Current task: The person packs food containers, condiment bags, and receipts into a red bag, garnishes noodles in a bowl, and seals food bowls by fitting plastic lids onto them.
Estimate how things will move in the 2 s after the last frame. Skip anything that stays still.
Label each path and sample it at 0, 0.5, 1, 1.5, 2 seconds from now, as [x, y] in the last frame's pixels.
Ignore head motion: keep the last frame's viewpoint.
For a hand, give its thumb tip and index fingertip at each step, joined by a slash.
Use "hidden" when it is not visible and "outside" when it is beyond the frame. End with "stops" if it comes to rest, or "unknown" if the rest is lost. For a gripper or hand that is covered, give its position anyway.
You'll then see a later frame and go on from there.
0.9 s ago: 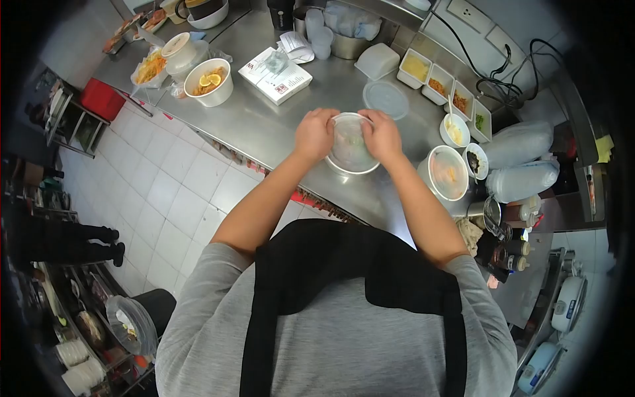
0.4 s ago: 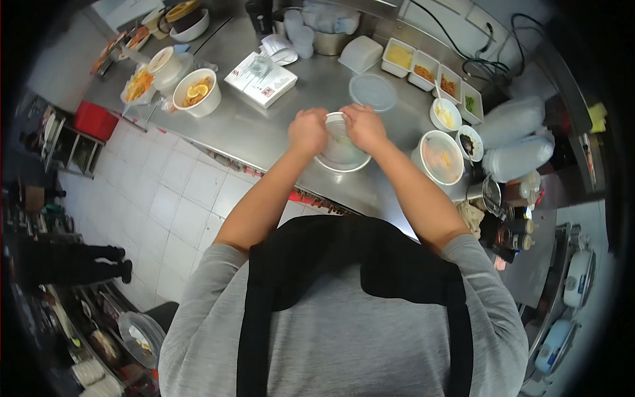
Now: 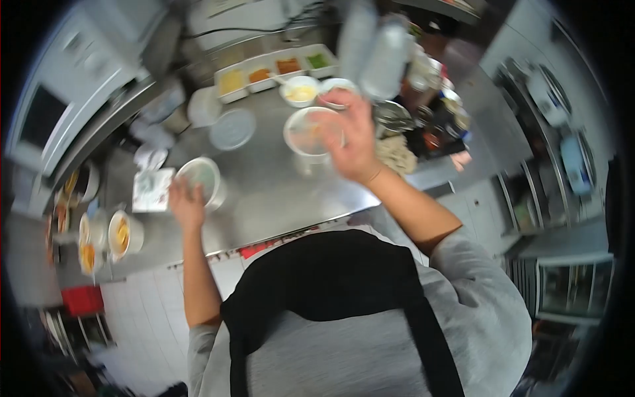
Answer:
left hand: [198, 186]/[179, 176] [375, 150]/[366, 127] [477, 136]/[476, 145] [464, 142]/[461, 142] [460, 112]/[455, 107]
right hand: [320, 132]/[314, 116] [463, 117]/[463, 116] [523, 171]/[525, 157] [477, 204]/[476, 197] [482, 176]/[478, 165]

